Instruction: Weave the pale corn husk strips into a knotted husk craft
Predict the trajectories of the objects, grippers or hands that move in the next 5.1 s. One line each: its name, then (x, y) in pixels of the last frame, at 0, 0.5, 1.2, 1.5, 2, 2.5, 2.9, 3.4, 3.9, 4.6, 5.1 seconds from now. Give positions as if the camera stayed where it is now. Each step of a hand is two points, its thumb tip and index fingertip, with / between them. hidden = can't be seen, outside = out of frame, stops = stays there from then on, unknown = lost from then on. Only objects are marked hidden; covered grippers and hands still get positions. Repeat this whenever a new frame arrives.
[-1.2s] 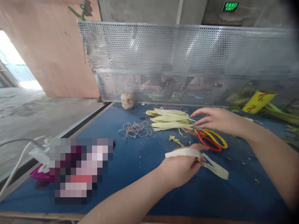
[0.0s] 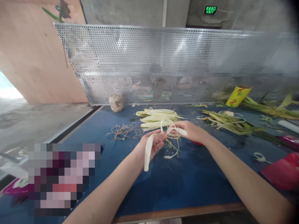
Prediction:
knotted pale corn husk strips: (164, 133) (168, 132) (172, 135) (173, 140) (176, 142) (175, 142) (164, 154) (175, 143) (170, 135) (170, 138) (175, 146)
left hand: (168, 135)/(165, 131) (166, 132)/(166, 129) (175, 139)/(172, 130) (181, 146)/(175, 132) (180, 147)/(177, 133) (179, 146)/(177, 137) (186, 157)/(181, 146) (180, 146)/(175, 142) (173, 139)/(162, 125) (174, 140)/(163, 127) (179, 150)/(172, 130)
right hand: (171, 133)/(168, 133) (185, 130)/(178, 119) (186, 133)/(180, 135) (188, 132)/(183, 132) (188, 135)/(183, 137) (188, 132)/(182, 126) (168, 150)/(165, 152) (179, 140)/(181, 141) (179, 138)/(173, 138) (181, 143)/(177, 144) (178, 139)/(177, 141)

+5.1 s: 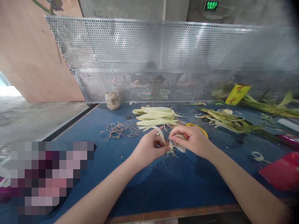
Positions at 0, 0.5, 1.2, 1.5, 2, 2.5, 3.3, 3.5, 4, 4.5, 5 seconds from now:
knotted pale corn husk strips: (169, 145) (170, 145) (169, 145) (167, 144) (165, 139) (169, 139) (170, 145) (172, 145) (173, 148) (166, 140) (166, 144)
left hand: (173, 149)/(166, 129) (176, 150)/(172, 134) (174, 145)/(166, 131) (176, 150)/(169, 134) (177, 152)/(164, 128) (176, 142)/(170, 131) (179, 150)/(172, 133) (177, 149)/(168, 131) (176, 147)/(168, 131) (167, 135)/(159, 124) (165, 135)/(158, 124)
right hand: (172, 138)/(171, 140) (170, 139)/(169, 137) (175, 145)/(172, 143) (169, 140)/(168, 141) (164, 139)/(168, 132) (166, 139)/(165, 130) (172, 130)/(169, 122) (177, 128)/(175, 126) (173, 132)/(170, 145) (174, 136)/(169, 127) (173, 143)/(165, 143)

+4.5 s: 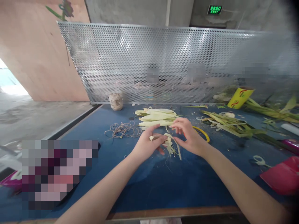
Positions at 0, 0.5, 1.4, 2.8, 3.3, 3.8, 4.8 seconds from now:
left hand: (170, 136)/(161, 125) (168, 136)/(161, 125) (176, 142)/(167, 130) (172, 144)/(169, 133) (169, 143)/(168, 133) (168, 147)/(168, 135) (170, 144)/(168, 135)
right hand: (176, 137)/(171, 128) (175, 144)/(167, 143) (181, 141)/(180, 139) (172, 141)/(167, 141) (170, 146)/(165, 145) (169, 149)/(164, 147) (174, 150)/(162, 144)

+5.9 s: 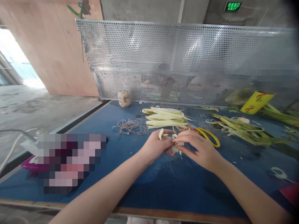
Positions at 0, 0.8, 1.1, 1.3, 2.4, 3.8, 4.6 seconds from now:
knotted pale corn husk strips: (173, 142) (173, 135) (175, 135) (173, 134) (176, 134) (178, 139) (179, 145)
left hand: (177, 140)/(176, 133) (174, 132)/(173, 127) (175, 129)/(170, 121) (169, 124)/(164, 116) (174, 133)/(173, 120) (184, 142)/(171, 118) (186, 149)/(170, 120)
right hand: (180, 147)/(174, 143) (176, 146)/(179, 148) (178, 146)/(184, 153) (180, 148)/(184, 156) (176, 142)/(179, 151) (183, 141)/(180, 144) (180, 136)/(177, 142)

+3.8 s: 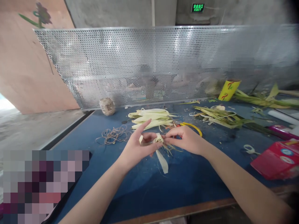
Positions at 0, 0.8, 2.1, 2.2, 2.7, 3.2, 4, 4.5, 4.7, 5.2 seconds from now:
knotted pale corn husk strips: (159, 141) (161, 145) (162, 142) (163, 140) (164, 138) (167, 131) (166, 140) (165, 141) (165, 141) (164, 144)
left hand: (162, 143)/(151, 120) (166, 149)/(151, 123) (164, 147)/(149, 121) (164, 142)/(148, 119) (161, 140)/(148, 119) (157, 139)/(148, 120) (164, 141)/(154, 123) (167, 142)/(154, 122) stops
right hand: (165, 141)/(163, 145) (161, 137)/(160, 144) (160, 145)/(159, 142) (160, 140)/(160, 139) (160, 141)/(161, 139) (166, 131)/(166, 131) (162, 136)/(162, 138) (163, 134)/(158, 135) stops

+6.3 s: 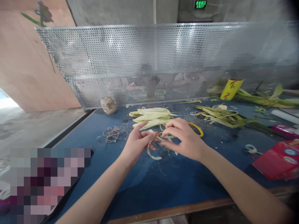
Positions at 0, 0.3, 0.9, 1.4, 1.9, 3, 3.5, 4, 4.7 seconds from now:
knotted pale corn husk strips: (158, 139) (159, 139) (160, 138) (166, 147) (165, 149) (162, 146) (163, 142) (162, 138) (163, 135)
left hand: (159, 134)/(150, 122) (162, 138)/(151, 121) (160, 135)/(148, 119) (169, 148)/(143, 122) (169, 148)/(143, 122) (165, 144)/(145, 123) (162, 142)/(141, 113) (162, 140)/(144, 114) (159, 141)/(141, 119)
right hand: (163, 140)/(164, 138) (163, 140)/(166, 142) (165, 144)/(166, 146) (162, 141)/(163, 140) (159, 143)/(159, 141) (166, 144)/(164, 139) (163, 143)/(163, 140) (161, 140)/(162, 143) (164, 130)/(164, 137)

